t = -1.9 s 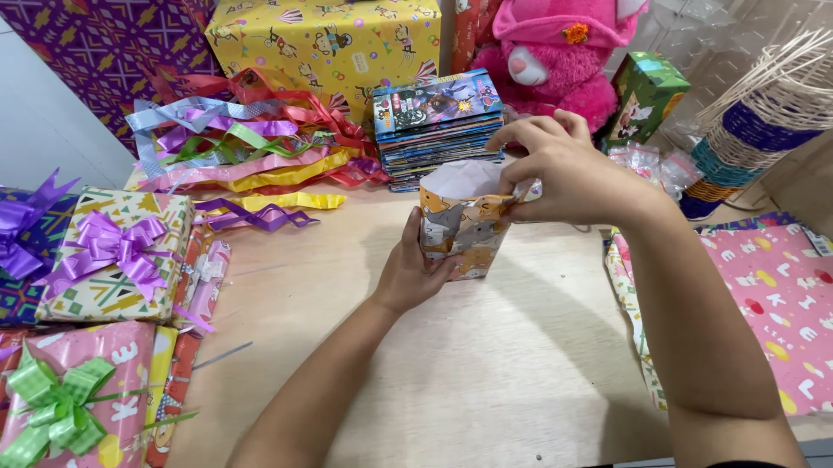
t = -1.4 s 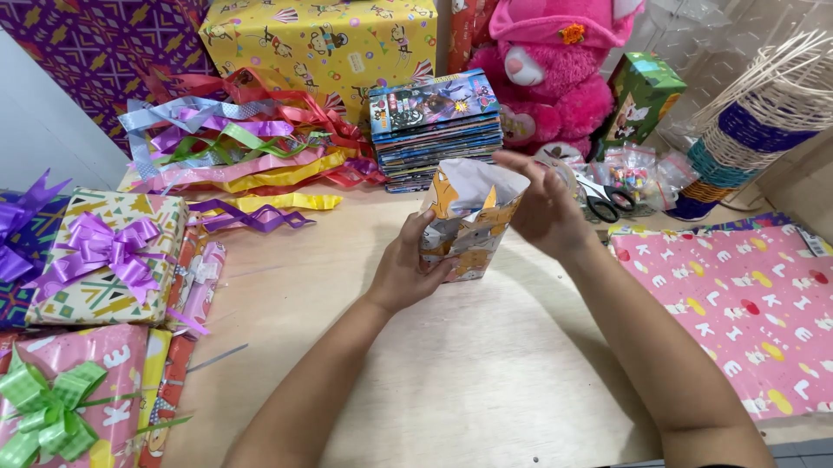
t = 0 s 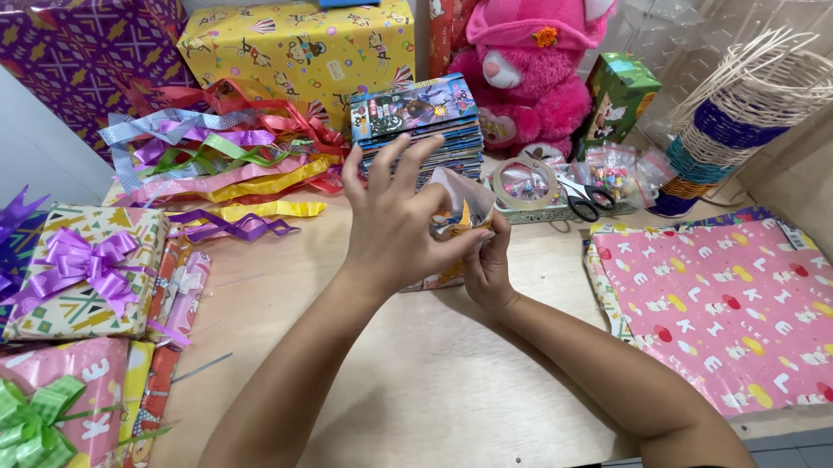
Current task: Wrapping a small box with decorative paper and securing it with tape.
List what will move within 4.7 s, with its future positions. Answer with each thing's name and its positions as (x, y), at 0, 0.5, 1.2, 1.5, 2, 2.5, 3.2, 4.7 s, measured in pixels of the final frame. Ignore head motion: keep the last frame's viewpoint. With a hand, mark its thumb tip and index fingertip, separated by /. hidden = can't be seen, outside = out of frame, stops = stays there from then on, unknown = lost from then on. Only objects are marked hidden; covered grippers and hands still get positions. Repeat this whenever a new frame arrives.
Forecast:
small box wrapped in cartoon animal paper: (449, 237) (441, 255) (434, 242) (432, 242) (432, 244) stops
left hand: (482, 229)/(440, 217) (479, 228)/(473, 224) (426, 236)/(420, 226) (413, 229)/(414, 217) (441, 244)/(432, 218) (450, 256)/(443, 222) (434, 237)/(410, 204) (441, 193)/(456, 187)
right hand: (471, 247)/(480, 211) (471, 242)/(481, 200) (464, 228)/(453, 215) (461, 223)/(459, 207) (454, 233)/(455, 216) (455, 232)/(455, 215) (456, 235)/(454, 219) (464, 224)/(445, 232)

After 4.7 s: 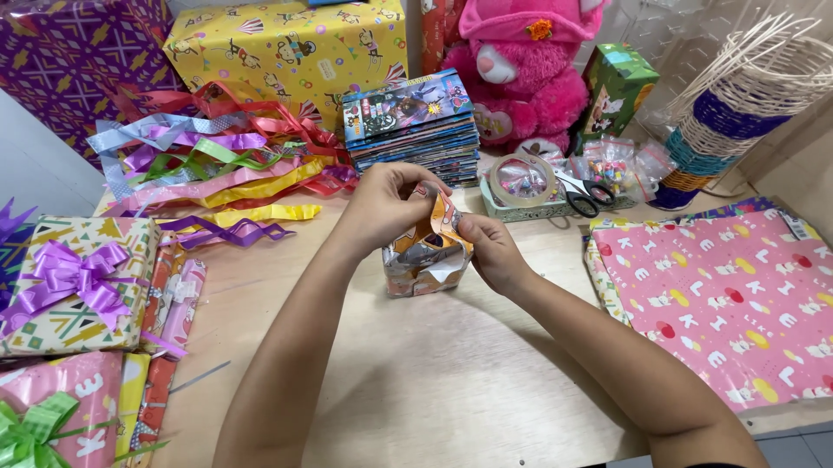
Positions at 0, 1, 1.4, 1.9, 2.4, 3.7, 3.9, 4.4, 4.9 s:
left hand: (437, 193)/(452, 186) (404, 247)/(397, 254) (394, 238)/(396, 249) (416, 242)/(396, 259) (416, 249)/(417, 216) (444, 191)/(431, 147) (457, 244)/(456, 217) (435, 199)/(433, 210) (434, 234)/(412, 202)
right hand: (461, 223)/(443, 232) (464, 206)/(443, 226) (441, 239)/(458, 224) (444, 229)/(449, 237) (445, 238)/(433, 227) (436, 236)/(438, 228) (434, 232)/(435, 223) (439, 232)/(452, 203) (442, 230)/(450, 205)

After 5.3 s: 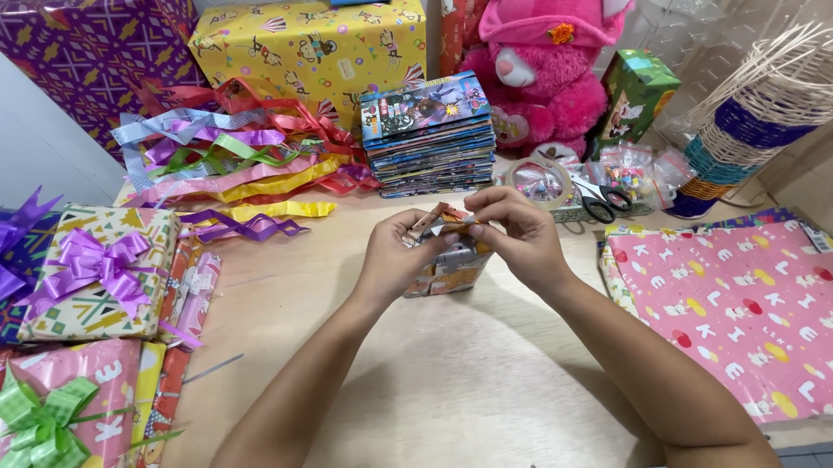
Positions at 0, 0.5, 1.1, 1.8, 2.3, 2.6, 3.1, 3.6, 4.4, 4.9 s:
left hand: (465, 238)/(456, 224) (445, 224)/(445, 238) (445, 252)/(445, 238) (432, 247)/(441, 234) (431, 235)/(442, 216) (432, 228)/(413, 214) (420, 226)/(440, 223) (419, 229)/(437, 229) (431, 243)/(435, 225) (429, 244)/(449, 220)
right hand: (469, 228)/(470, 221) (467, 223)/(466, 212) (457, 245)/(453, 233) (482, 240)/(456, 226) (474, 231)/(457, 212) (468, 222)/(472, 209) (470, 225)/(467, 224) (463, 241)/(458, 221) (467, 230)/(455, 215) (467, 230)/(451, 218)

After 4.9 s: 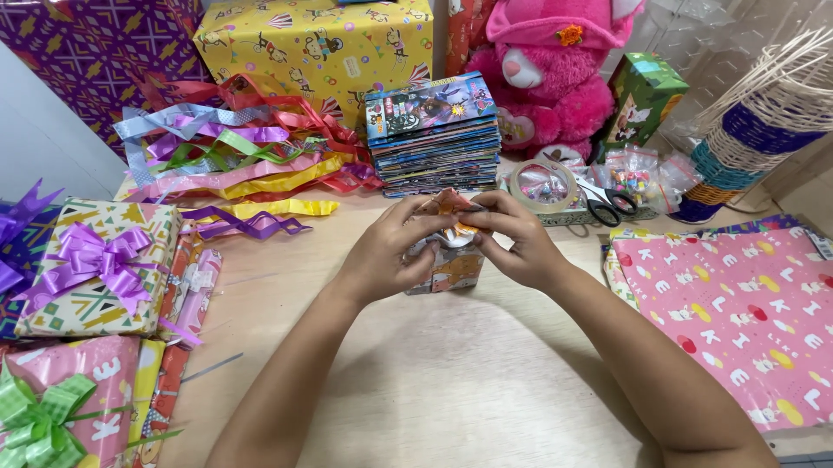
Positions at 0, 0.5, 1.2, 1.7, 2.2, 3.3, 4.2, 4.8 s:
left hand: (436, 244)/(457, 220) (447, 239)/(443, 231) (444, 238)/(435, 235) (441, 233)/(443, 215) (442, 233)/(445, 229) (430, 232)/(439, 228) (432, 235)/(445, 236) (436, 239)/(444, 240)
right hand: (473, 231)/(458, 218) (476, 228)/(471, 217) (474, 229)/(466, 219) (470, 235)/(468, 233) (468, 233)/(461, 231) (468, 228)/(455, 226) (463, 231)/(455, 230) (460, 236)/(454, 237)

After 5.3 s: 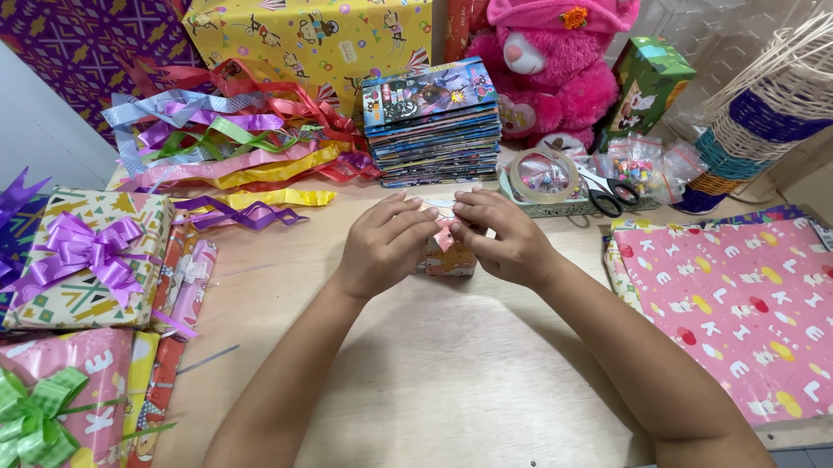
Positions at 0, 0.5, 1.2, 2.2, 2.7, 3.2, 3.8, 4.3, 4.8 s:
small box wrapped in cartoon animal paper: (446, 242) (447, 240) (445, 294) stops
roll of clear tape: (543, 175) (543, 175) (543, 175) (543, 175) (543, 175) (543, 175) (543, 175) (515, 164) (437, 229)
left hand: (430, 225)/(442, 225) (430, 226)/(443, 224) (424, 247)/(429, 241) (413, 258)/(422, 249) (411, 240)/(420, 240) (408, 244)/(415, 237) (434, 277)/(435, 260) (439, 285)/(434, 259) (439, 290)/(431, 261)
right hand: (453, 228)/(449, 231) (455, 225)/(450, 225) (448, 243)/(443, 241) (467, 259)/(438, 256) (466, 271)/(442, 262) (470, 284)/(441, 259) (499, 219)/(478, 203) (517, 194)/(517, 185) (450, 251)/(458, 253)

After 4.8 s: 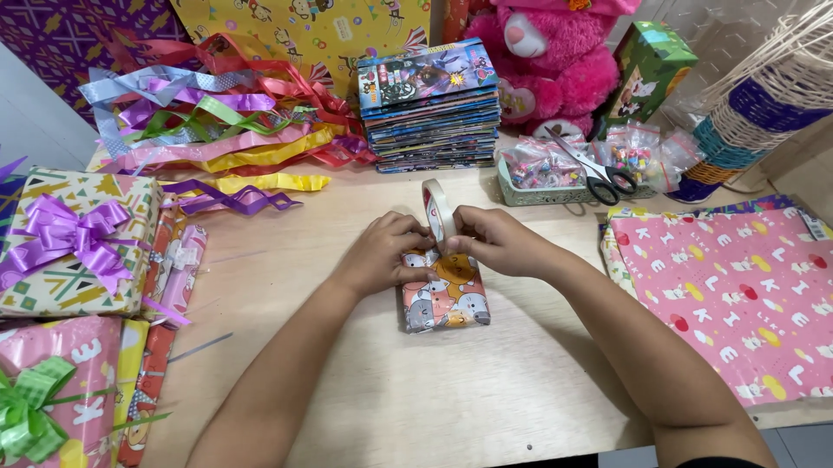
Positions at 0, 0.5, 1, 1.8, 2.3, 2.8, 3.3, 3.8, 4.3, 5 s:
roll of clear tape: (439, 216) (437, 221) (436, 222) (436, 222) (432, 228) (434, 225) (430, 229) stops
left hand: (438, 278)/(429, 249) (428, 242)/(422, 232) (418, 194)/(430, 185) (429, 188)/(436, 181) (424, 196)/(427, 194) (417, 174)/(427, 177) (422, 197)/(428, 188) (419, 188)/(422, 195) (427, 198)/(430, 192) (416, 192)/(419, 198)
right hand: (450, 239)/(457, 241) (447, 243)/(456, 246) (448, 245)/(457, 249) (448, 248)/(456, 250) (445, 260)/(449, 260) (448, 255)/(449, 255) (445, 261)/(448, 261) stops

